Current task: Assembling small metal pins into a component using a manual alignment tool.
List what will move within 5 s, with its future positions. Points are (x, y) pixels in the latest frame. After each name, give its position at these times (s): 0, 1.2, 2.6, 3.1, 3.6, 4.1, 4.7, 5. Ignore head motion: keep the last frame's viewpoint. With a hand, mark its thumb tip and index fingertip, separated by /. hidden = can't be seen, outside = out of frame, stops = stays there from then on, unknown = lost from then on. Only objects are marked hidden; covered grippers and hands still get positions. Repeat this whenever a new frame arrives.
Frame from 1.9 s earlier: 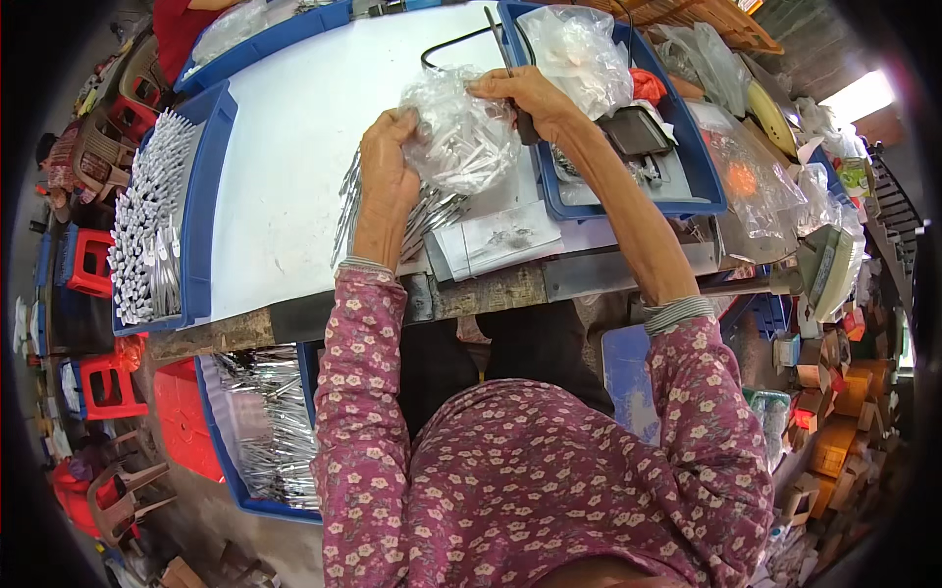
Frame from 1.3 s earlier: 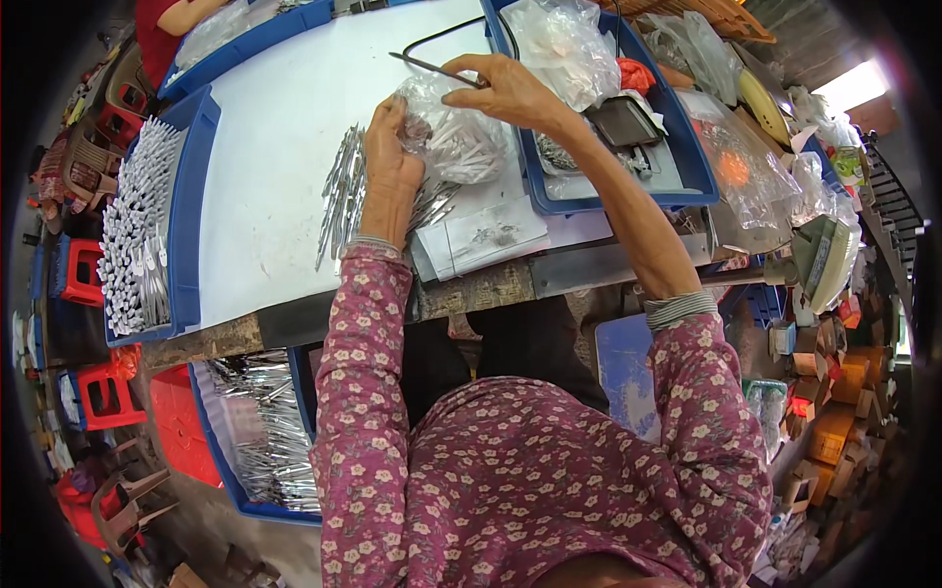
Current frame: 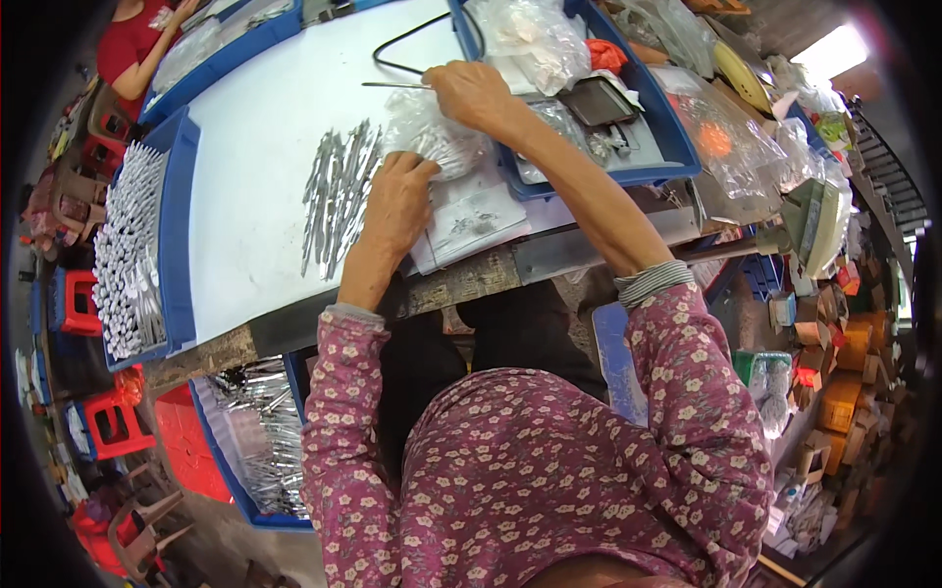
dark-handled metal hand tool: (424, 87) (521, 209) (524, 196) (486, 204) (496, 237) (495, 244) (492, 168) (432, 112)
paper-wrapped rectangular block: (471, 229) (456, 228) (439, 217) (409, 226) (404, 230) (402, 224) (379, 243) (389, 239)
left hand: (416, 191)/(434, 173) (418, 279)/(384, 230) (406, 254)/(377, 201) (378, 270)/(347, 217) (374, 284)/(346, 226) (390, 292)/(349, 230) (384, 269)/(345, 216) (386, 262)/(350, 213)
right hand: (445, 88)/(433, 84) (505, 235)/(517, 223) (496, 225)/(500, 210) (470, 235)/(483, 221) (479, 256)/(481, 222) (474, 258)/(478, 223) (478, 193)/(476, 175) (450, 138)/(441, 127)

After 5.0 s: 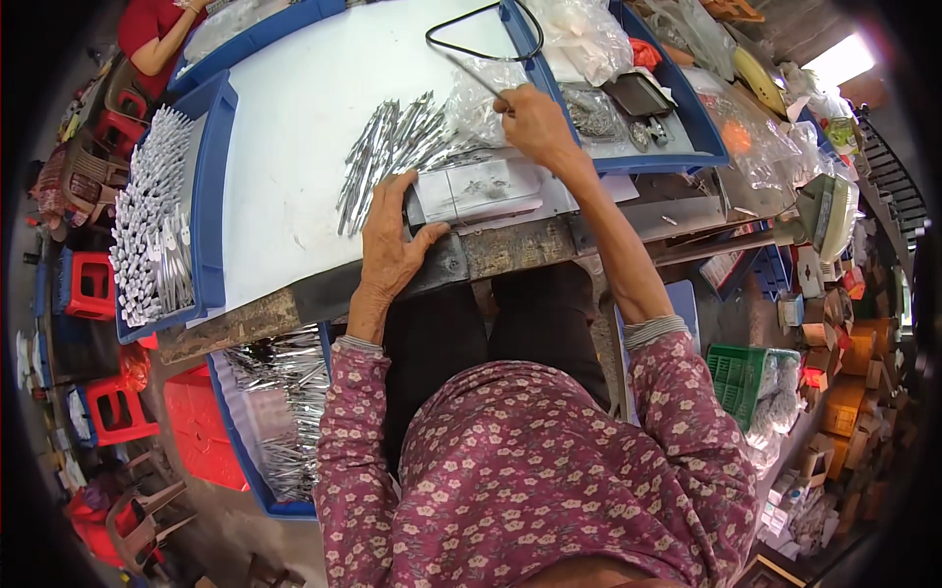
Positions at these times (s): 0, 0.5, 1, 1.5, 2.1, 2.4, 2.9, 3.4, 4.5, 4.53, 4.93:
dark-handled metal hand tool: (492, 91) (471, 102) (553, 92) (512, 139) (527, 151) (529, 156) (501, 226) (496, 266) (535, 134) (530, 133) (520, 149)
slim silver metal component: hidden hidden hidden hidden hidden hidden (413, 195) (450, 211) (467, 196) stops
small white pin piece: hidden hidden (517, 97) (475, 159) (485, 163) (482, 166) (460, 194) (468, 213) (490, 189) stops
left hand: (447, 226)/(413, 175) (454, 230)/(427, 178) (406, 219)/(386, 190) (364, 220)/(355, 213) (374, 222)/(359, 219) (357, 221)/(351, 221) (385, 199)/(391, 194) (433, 201)/(439, 200) (455, 200)/(452, 196) stops
right hand: (509, 116)/(499, 106) (493, 118)/(486, 111) (514, 103)/(519, 101) (476, 178)/(474, 158) (490, 179)/(490, 159) (488, 181)/(485, 163) (497, 207)/(476, 191) (510, 227)/(482, 205) (488, 142)/(478, 133) (484, 145)/(475, 134) (489, 162)/(504, 147)

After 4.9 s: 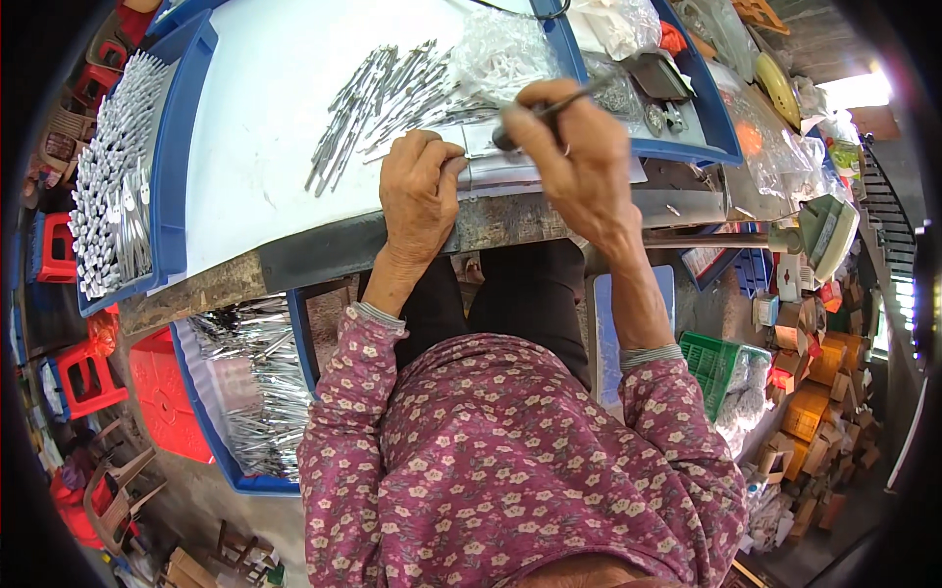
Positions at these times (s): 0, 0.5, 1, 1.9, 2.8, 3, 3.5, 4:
dark-handled metal hand tool: (552, 110) (622, 105) (599, 110) (551, 50) (530, 41) (543, 53) (505, 117) (543, 110)
slim silver metal component: (471, 156) (477, 153) (479, 153) (498, 150) (275, 162) (272, 172) stops
small white pin piece: (504, 149) (513, 148) (508, 149) (521, 145) (286, 136) stops
left hand: (461, 163)/(458, 158) (460, 161)/(458, 156) (460, 158)/(458, 153) (483, 158)/(483, 146) (274, 182)/(268, 176) (328, 172)/(323, 164) (341, 171)/(333, 167) (337, 174)/(336, 166)
right hand: (513, 119)/(532, 104) (566, 101)/(581, 97) (550, 111)/(561, 110) (540, 64)/(541, 57) (524, 59)/(531, 52) (531, 79)/(538, 76) (511, 142)/(518, 139) (521, 138)/(510, 134)

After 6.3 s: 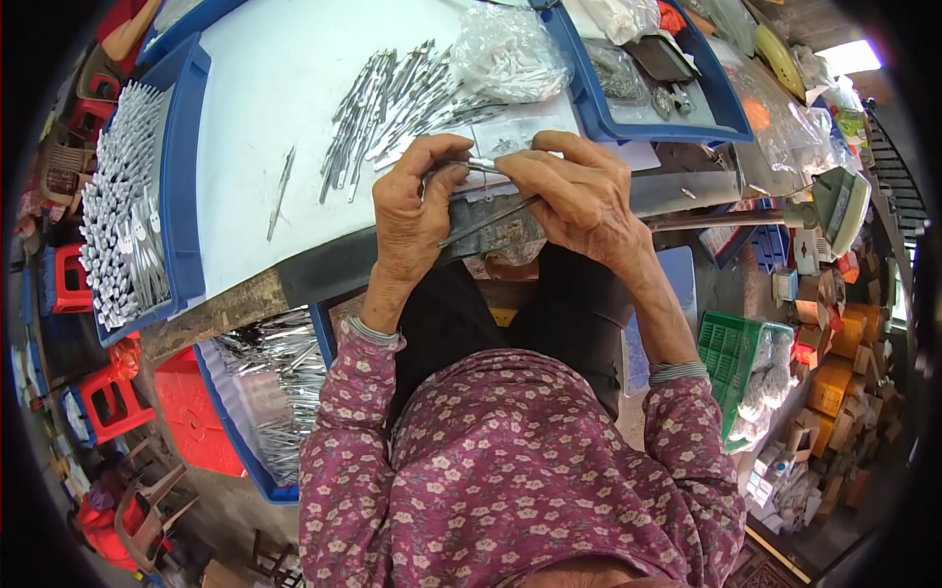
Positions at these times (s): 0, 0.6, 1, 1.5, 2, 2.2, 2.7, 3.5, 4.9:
dark-handled metal hand tool: (508, 213) (515, 196) (514, 153) (532, 92) (560, 108) (648, 100) (631, 113) (487, 67) (551, 98)
slim silver metal component: (464, 163) (471, 169) (477, 163) (485, 161) (489, 167) (492, 162) (507, 155) (285, 236) (268, 208)
small white pin piece: (490, 166) (490, 163) hidden hidden hidden (523, 149) (532, 144) hidden hidden
left hand: (458, 168)/(465, 145) (468, 168)/(474, 146) (471, 161)/(468, 156) (478, 161)/(476, 154) (479, 165)/(475, 161) (474, 164)/(469, 162) (481, 157)/(478, 145) (298, 209)/(295, 205) (317, 190)/(312, 187)
right hand: (531, 188)/(507, 162) (540, 175)/(515, 163) (544, 153)/(525, 143) (506, 133)/(506, 111) (516, 131)/(533, 121) (596, 87)/(607, 84) (593, 108)/(595, 110) (521, 75)/(517, 74) (513, 124)/(505, 96)

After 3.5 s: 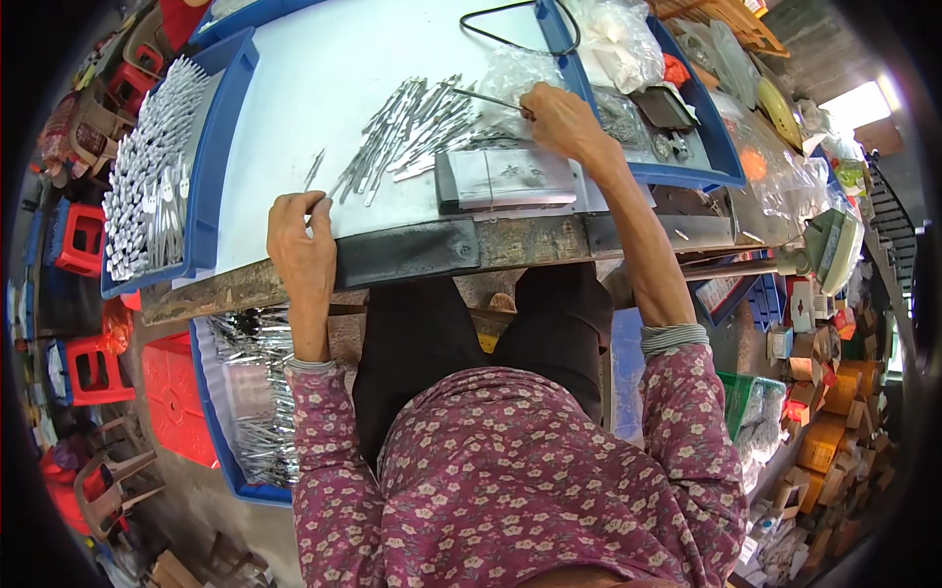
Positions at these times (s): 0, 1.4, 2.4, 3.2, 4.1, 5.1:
dark-handled metal hand tool: (508, 104) (560, 132) (582, 145) (566, 240) (544, 259) (557, 137)
slim silver metal component: (309, 218) (294, 186) stops
slim silver metal component: hidden hidden (348, 184) (520, 213) (506, 213) (503, 190)
small white pin piece: hidden (523, 137) (543, 172) (538, 218) (519, 217) (527, 187)
left hand: (322, 203)/(319, 200) (340, 194)/(335, 191) (333, 194)/(333, 187) (492, 204)/(499, 197) (488, 204)/(497, 199) (494, 193)/(495, 192)
right hand: (537, 115)/(534, 114) (525, 152)/(520, 128) (543, 149)/(546, 147) (559, 227)/(555, 214) (557, 243)/(542, 227) (524, 161)/(536, 140)

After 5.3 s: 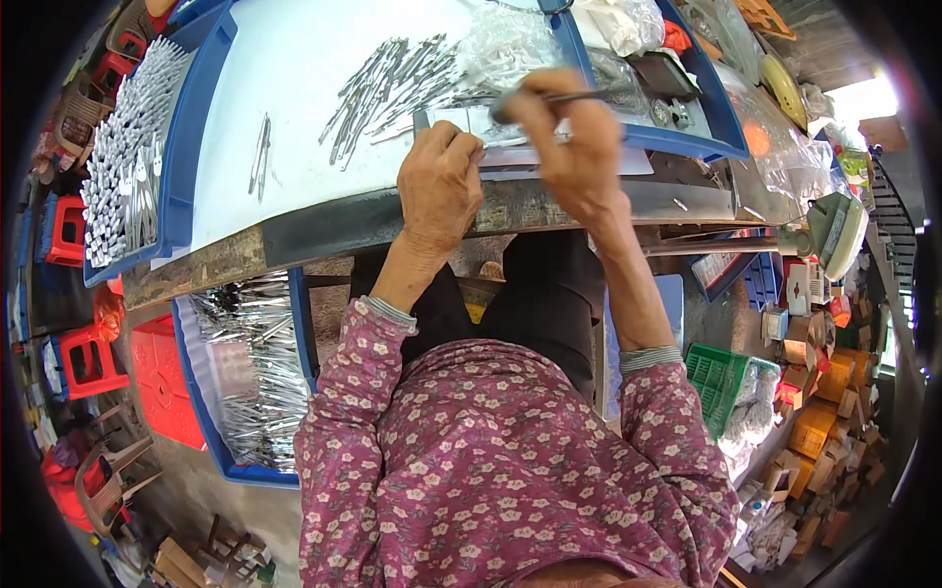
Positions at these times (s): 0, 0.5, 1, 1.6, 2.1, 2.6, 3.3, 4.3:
dark-handled metal hand tool: (552, 100) (592, 107) (623, 104) (496, 45) (487, 48) (513, 48) (562, 92) (521, 161)
slim silver metal component: (487, 146) (497, 145) (512, 141) (306, 156) (276, 149) stops
slim silver metal component: hidden hidden hidden hidden hidden (333, 123) (323, 117) (477, 160)
small white pin piece: (512, 141) (529, 139) (537, 137) (381, 120) (287, 125) (281, 119) stops
small white pin piece: hidden hidden hidden hidden hidden hidden (521, 107) (503, 167)
left hand: (475, 155)/(476, 153) (475, 152)/(475, 152) (496, 151)/(495, 139) (315, 149)/(310, 146) (270, 169)/(265, 169) (323, 133)/(320, 125) (310, 128)/(307, 121) (460, 152)/(465, 147)
right hand: (513, 102)/(531, 93) (548, 104)/(570, 95) (588, 96)/(587, 104) (519, 60)/(512, 55) (507, 65)/(509, 62) (523, 62)/(535, 63) (546, 116)/(551, 124) (524, 175)/(533, 167)

